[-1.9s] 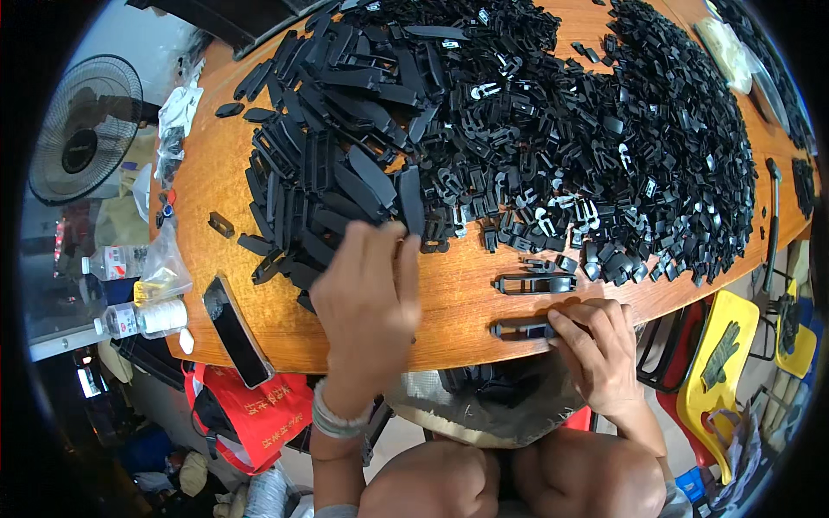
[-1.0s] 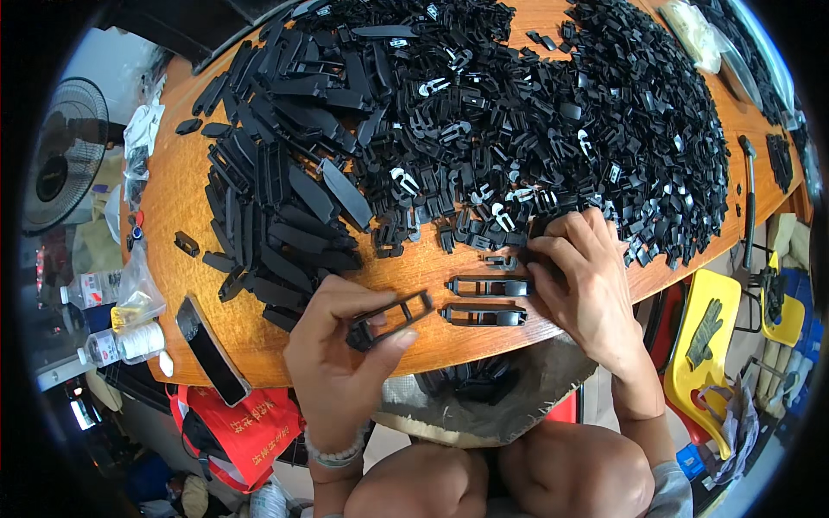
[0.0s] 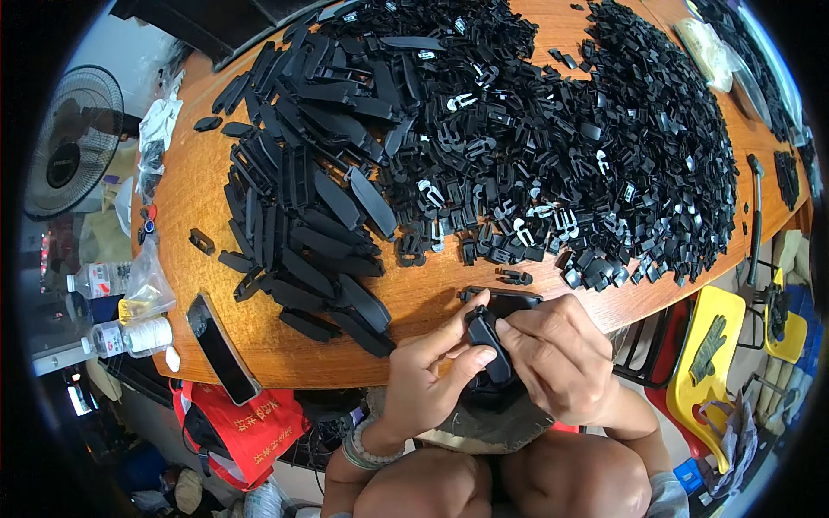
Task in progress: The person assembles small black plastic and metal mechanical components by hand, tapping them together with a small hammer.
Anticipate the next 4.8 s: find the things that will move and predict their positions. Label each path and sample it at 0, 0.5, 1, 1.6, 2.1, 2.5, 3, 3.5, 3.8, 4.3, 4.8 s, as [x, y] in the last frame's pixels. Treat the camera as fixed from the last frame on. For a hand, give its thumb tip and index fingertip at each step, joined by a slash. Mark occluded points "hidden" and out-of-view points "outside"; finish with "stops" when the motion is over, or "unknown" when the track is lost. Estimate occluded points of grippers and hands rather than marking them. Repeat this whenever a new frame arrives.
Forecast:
long black plastic housing: [488, 344] [496, 403] [495, 343] stops
long black plastic housing: [372, 202] [372, 202] [375, 200] [376, 263] [460, 341] [500, 323] [495, 329] [499, 332] [501, 335] [493, 341] [478, 414]
small black plastic clip: hidden hidden hidden [531, 250] [543, 244] [525, 316] [559, 305] [522, 309] [521, 311] [500, 313] hidden
left hand: [486, 349]/[480, 295] [499, 374]/[524, 358] [365, 185]/[336, 195] [374, 274]/[350, 268] [451, 338]/[444, 331] [489, 319]/[493, 305] [478, 319]/[482, 308] [491, 337]/[484, 289] [490, 337]/[486, 296] [482, 340]/[488, 307] [483, 400]/[495, 378]
right hand: [511, 344]/[513, 323] [526, 384]/[512, 367] [524, 353]/[526, 328] [538, 265]/[539, 248] [559, 269]/[551, 248] [526, 327]/[527, 313] [539, 324]/[546, 291] [526, 319]/[536, 299] [523, 327]/[528, 306] [522, 359]/[499, 318] [509, 406]/[497, 384]

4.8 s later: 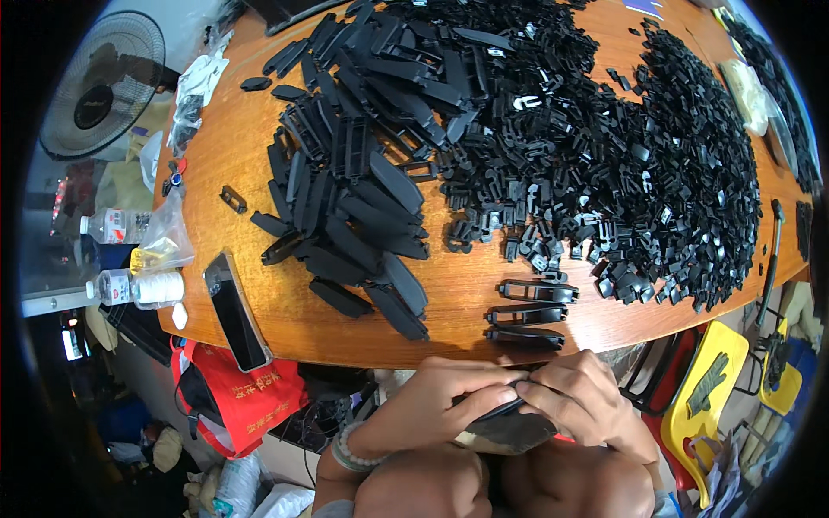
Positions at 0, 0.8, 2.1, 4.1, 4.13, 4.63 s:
long black plastic housing: [499, 408] [524, 341] stops
long black plastic housing: [396, 312] [400, 315] [496, 298] [513, 390] [515, 386] [519, 353]
small black plastic clip: hidden [556, 246] [571, 295] hidden hidden hidden
left hand: [505, 395]/[518, 375] [391, 304]/[382, 315] [477, 308]/[488, 280] [505, 403]/[520, 367] [503, 404]/[518, 369] [508, 365]/[518, 346]
right hand: [528, 405]/[523, 380] [572, 260]/[570, 239] [568, 302]/[579, 291] [540, 386]/[537, 358] [538, 387]/[536, 359] [766, 247]/[776, 242]

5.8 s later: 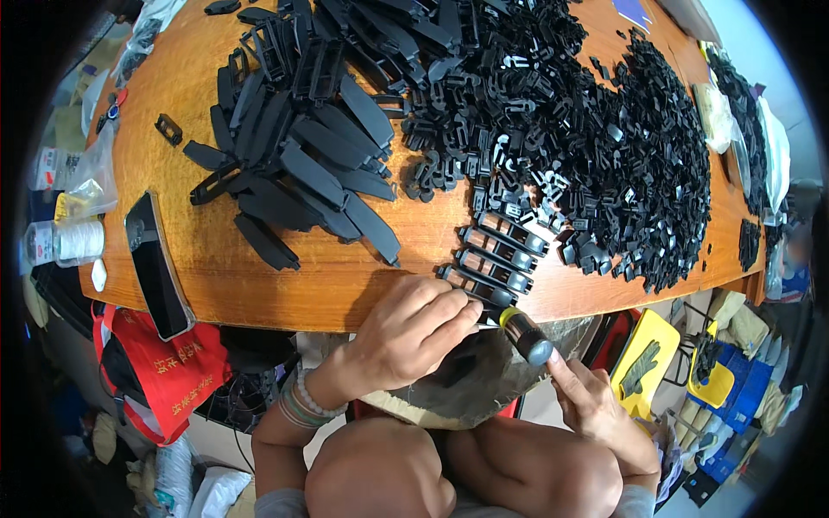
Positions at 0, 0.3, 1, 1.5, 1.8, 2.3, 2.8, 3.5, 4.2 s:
small hammer: [547, 359] [553, 339] [571, 309] [586, 294] [738, 248] [727, 236] [722, 243] stops
long black plastic housing: [510, 234] [510, 234] [515, 235] [510, 236] [507, 235] [499, 234] [508, 253] [489, 307] [491, 313]
long black plastic housing: [499, 251] [499, 251] [514, 256] [510, 258] [508, 258] [488, 251] [487, 265] [485, 288] [486, 293]
long black plastic housing: [494, 271] [494, 271] [511, 280] [509, 281] [507, 281] [484, 272] [471, 280] [483, 267] [483, 274]
long black plastic housing: [481, 287] [482, 286] [499, 300] [495, 299] [495, 299] [469, 288] [455, 287] [489, 243] [486, 250]
long black plastic housing: [477, 313] [484, 314] [492, 323] [489, 321] [487, 318] [467, 312] [441, 301] [484, 224] [471, 230]
long black plastic housing: [372, 227] [372, 227] [372, 227] [372, 227] [372, 227] [372, 227] [372, 227] [398, 213] [395, 218]
left hand: [464, 329]/[472, 307] [467, 324]/[472, 305] [488, 337]/[500, 272] [486, 336]/[497, 271] [484, 343]/[498, 277] [451, 370]/[447, 345] [445, 335]/[437, 314] [489, 305]/[473, 246] [465, 330]/[475, 313]
right hand: [559, 385]/[549, 345] [562, 374]/[555, 333] [571, 351]/[576, 302] [595, 339]/[597, 285] [723, 261]/[732, 249] [712, 231]/[717, 217] [533, 287]/[529, 248] [533, 299]/[534, 291] [544, 289]/[558, 278]

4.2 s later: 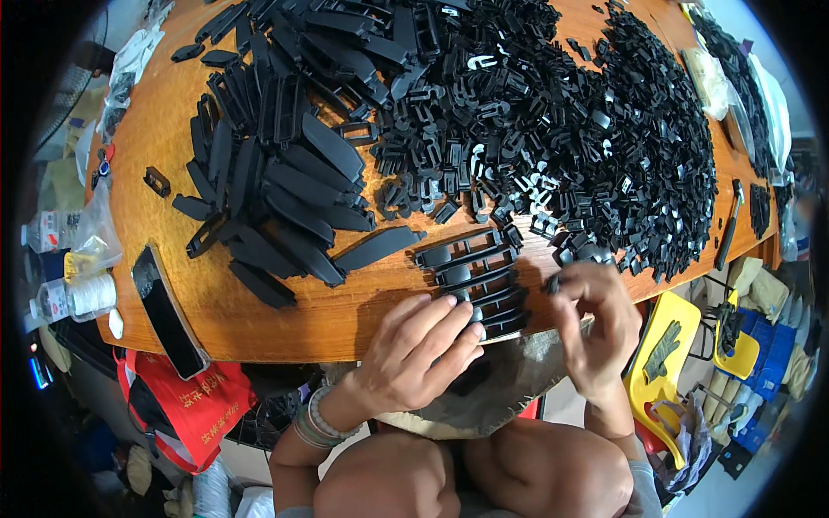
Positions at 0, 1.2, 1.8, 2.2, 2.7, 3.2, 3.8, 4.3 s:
small black plastic clip: [553, 285] [512, 328] hidden hidden hidden hidden hidden hidden
small black plastic clip: hidden hidden [537, 253] [518, 308] [514, 303] hidden hidden hidden
small black plastic clip: hidden hidden hidden hidden hidden [547, 208] [546, 224] [507, 268]
left hand: [470, 345]/[476, 330] [474, 348]/[485, 331] [475, 347]/[485, 329] [476, 348]/[475, 328] [474, 349]/[477, 330] [478, 359]/[475, 328] [471, 346]/[465, 313] [473, 338]/[459, 303]
right hand: [545, 298]/[558, 287] [529, 350]/[515, 332] [534, 269]/[548, 246] [522, 325]/[526, 309] [533, 333]/[520, 306] [566, 223]/[563, 198] [562, 234]/[560, 220] [517, 283]/[516, 264]

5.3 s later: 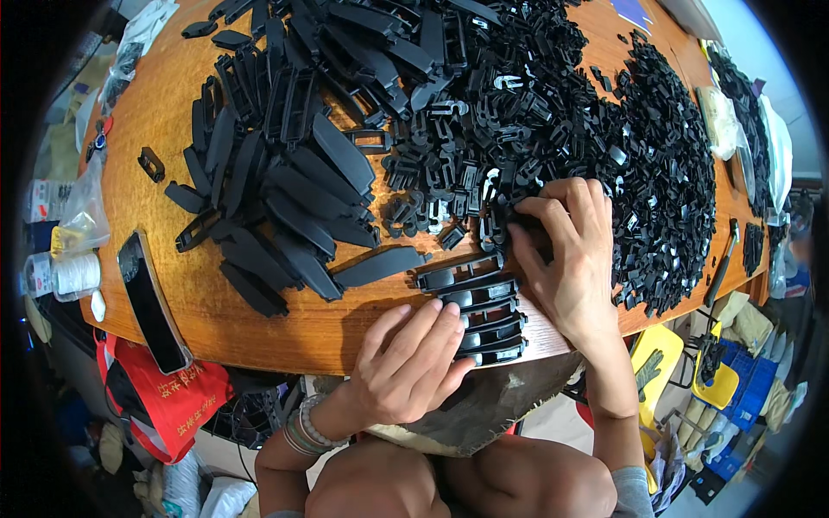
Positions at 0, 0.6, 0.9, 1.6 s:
small black plastic clip: [514, 218] [490, 253] [491, 256] hidden
left hand: [461, 360]/[452, 326] [471, 355]/[451, 306] stops
right hand: [525, 230]/[526, 202] [507, 274]/[499, 260] [504, 272]/[499, 258] [540, 235]/[544, 210]

